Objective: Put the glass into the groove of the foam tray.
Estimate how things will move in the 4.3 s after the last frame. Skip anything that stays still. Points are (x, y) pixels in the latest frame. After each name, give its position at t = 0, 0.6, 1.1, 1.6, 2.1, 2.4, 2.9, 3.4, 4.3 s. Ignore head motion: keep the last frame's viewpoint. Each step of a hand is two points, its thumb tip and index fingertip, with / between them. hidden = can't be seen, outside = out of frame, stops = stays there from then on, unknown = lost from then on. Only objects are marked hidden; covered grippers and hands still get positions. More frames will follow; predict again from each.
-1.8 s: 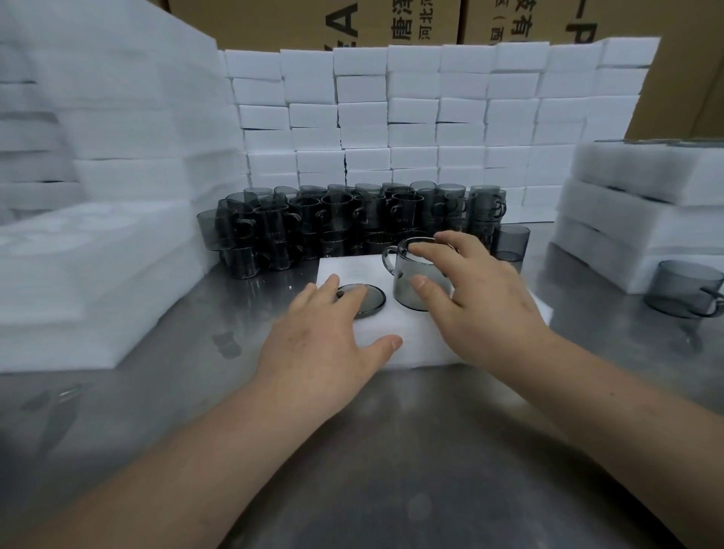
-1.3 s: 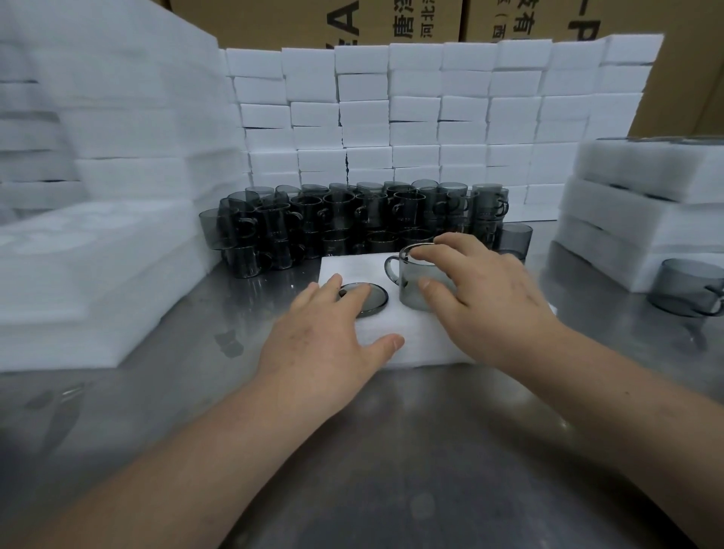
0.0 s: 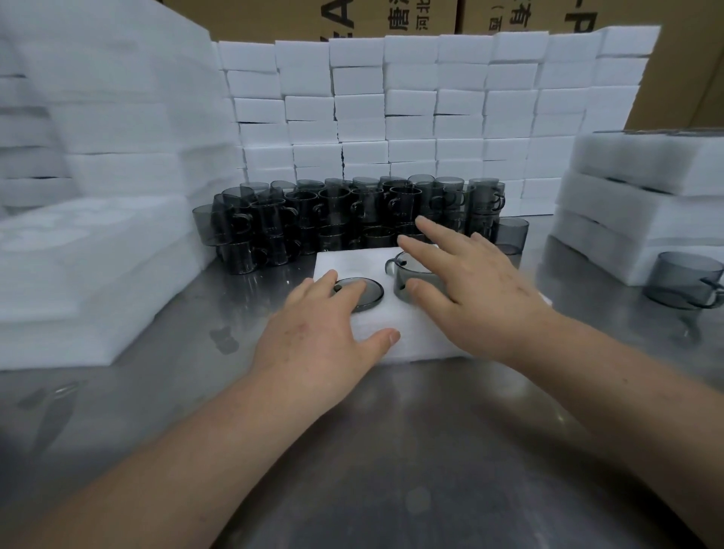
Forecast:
left hand: (397, 330)/(373, 277) (397, 332)/(377, 279) (396, 332)/(376, 279) (396, 330)/(376, 280) (396, 336)/(376, 280) (396, 335)/(376, 279) (369, 308)/(361, 262) (329, 282)/(344, 255) (285, 230)/(277, 206)
right hand: (403, 277)/(389, 229) (396, 286)/(381, 248) (390, 292)/(380, 254) (380, 327)/(377, 258) (385, 318)/(380, 266) (386, 317)/(381, 268) (378, 311)/(374, 255) (328, 390)/(322, 354) (323, 422)/(296, 366)

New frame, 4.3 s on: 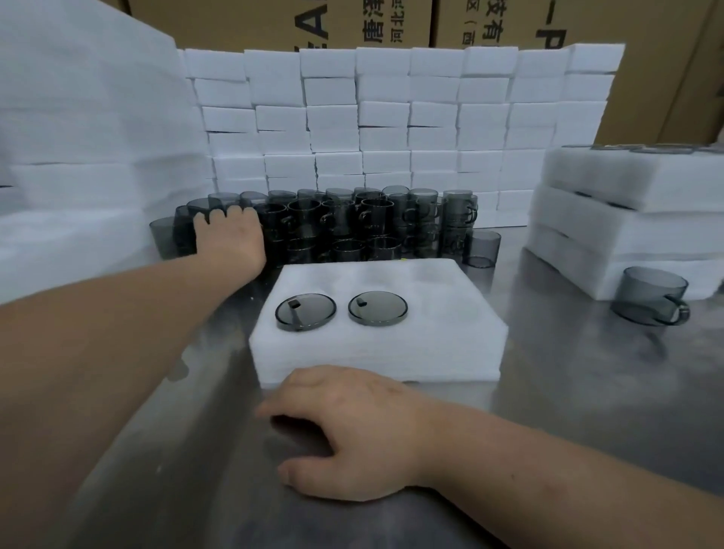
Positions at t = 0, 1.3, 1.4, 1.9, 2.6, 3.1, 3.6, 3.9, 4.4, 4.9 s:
smoky glass mug: hidden (310, 256) (309, 267) (319, 283) (332, 277) (328, 284) (311, 271) (319, 261) (307, 274) (309, 263)
left hand: (251, 244)/(243, 218) (322, 276)/(323, 243) (327, 281)/(318, 255) (321, 298)/(295, 238) (323, 320)/(286, 221) (311, 297)/(290, 223) (272, 282)/(273, 226) (286, 282)/(306, 243) (332, 314)/(328, 286) (329, 310)/(326, 277)
right hand: (267, 460)/(243, 396) (328, 322)/(370, 221) (325, 320)/(366, 224) (321, 323)/(344, 241) (329, 314)/(363, 228) (320, 336)/(344, 236) (328, 322)/(351, 244) (351, 301)/(358, 231) (337, 309)/(341, 236) (335, 314)/(384, 222)

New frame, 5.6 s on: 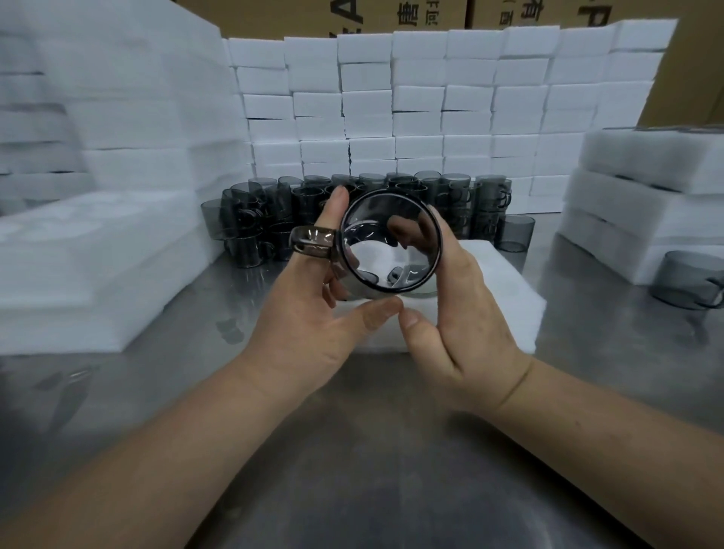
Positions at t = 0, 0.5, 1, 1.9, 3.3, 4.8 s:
smoky glass mug: (385, 243) (385, 249) (473, 211) (484, 256) (475, 273) (466, 279)
left hand: (401, 297)/(350, 235) (412, 292)/(371, 209) (383, 331)/(353, 251) (373, 325)/(352, 257) (374, 325)/(355, 264) (369, 287)/(345, 245)
right hand: (398, 300)/(417, 208) (396, 278)/(414, 203) (455, 221)/(492, 175) (487, 241)/(505, 198) (465, 262)/(456, 235) (441, 296)/(447, 247)

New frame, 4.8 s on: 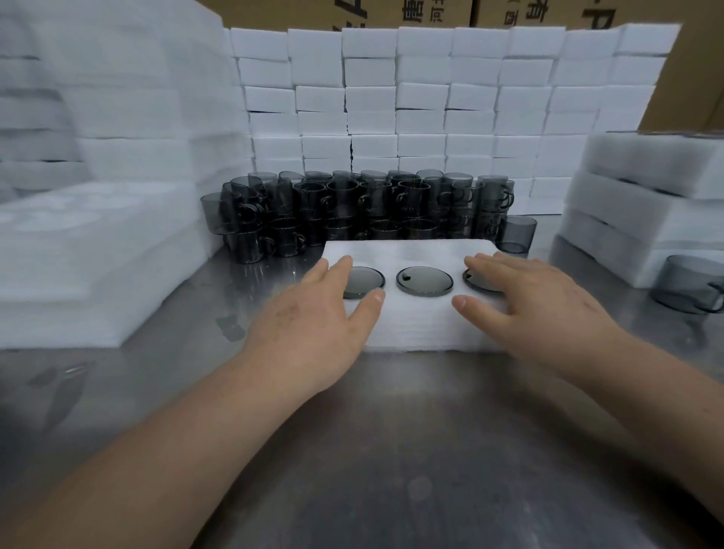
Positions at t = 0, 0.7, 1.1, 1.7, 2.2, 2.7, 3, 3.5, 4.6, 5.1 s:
smoky glass mug: (312, 200) hidden hidden (310, 157) (413, 214) (410, 286) (413, 302) (441, 259) (448, 252) (429, 260)
left hand: (377, 286)/(351, 242) (314, 209)/(318, 169) (297, 200)/(298, 196) (296, 167)/(300, 155) (389, 185)/(398, 197) (394, 270)/(398, 256) (409, 282)/(410, 263) (418, 296)/(416, 222) (392, 278)/(408, 273) (395, 269)/(458, 278)
right hand: (450, 296)/(453, 247) (448, 300)/(443, 257) (450, 301)/(439, 255) (448, 299)/(441, 258) (455, 280)/(459, 203) (418, 329)/(450, 200) (423, 337)/(418, 235) (439, 305)/(457, 206) (472, 276)/(470, 199) (445, 308)/(462, 199)

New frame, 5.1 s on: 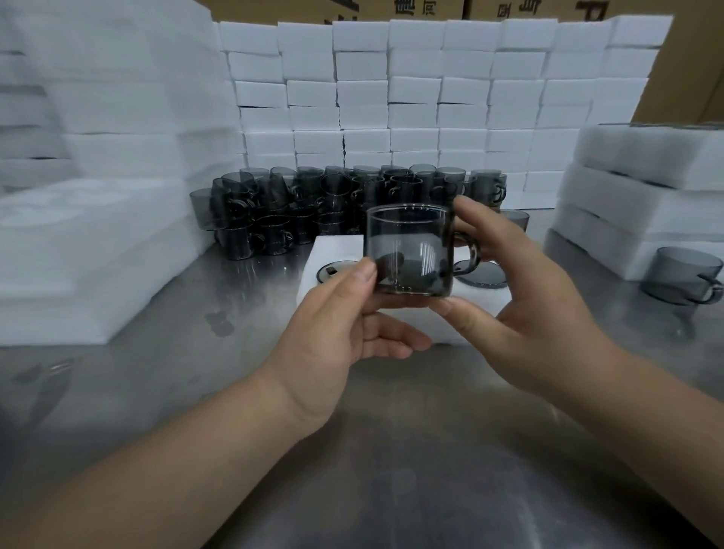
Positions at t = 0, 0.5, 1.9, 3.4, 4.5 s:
smoky glass mug: (409, 250) (418, 265) (440, 248) (479, 212) (467, 226)
left hand: (375, 260)/(441, 269) (411, 296)/(414, 266) (399, 299)/(386, 225) (381, 305)/(369, 252) (382, 309)/(370, 252)
right hand: (429, 299)/(445, 189) (425, 303)/(432, 196) (456, 269)/(467, 200) (471, 202)/(479, 172) (441, 200)/(445, 215)

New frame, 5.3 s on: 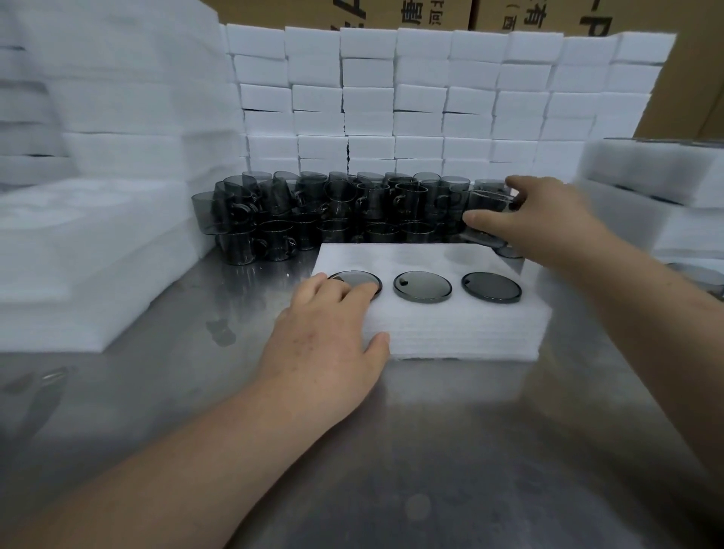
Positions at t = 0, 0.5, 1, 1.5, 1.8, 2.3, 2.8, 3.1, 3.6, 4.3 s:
smoky glass mug: (489, 217) (488, 212) (479, 220) (474, 234) (472, 237) (467, 242) (466, 248) (464, 253) stops
left hand: (389, 320)/(377, 261) (390, 319)/(378, 261) (389, 319)/(377, 261) (389, 319)/(377, 262) (389, 319)/(377, 262) (389, 320)/(377, 262) (389, 320)/(377, 261) (389, 320)/(377, 261) (393, 318)/(378, 262) (298, 282)/(305, 306)
right hand: (461, 209)/(485, 201) (476, 180)/(482, 199) (472, 206)/(477, 219) (447, 226)/(472, 232) (443, 236)/(479, 194) (467, 207)/(468, 228) (473, 215)/(445, 219) (455, 222)/(433, 239) (436, 246)/(434, 240) (263, 408)/(296, 413)

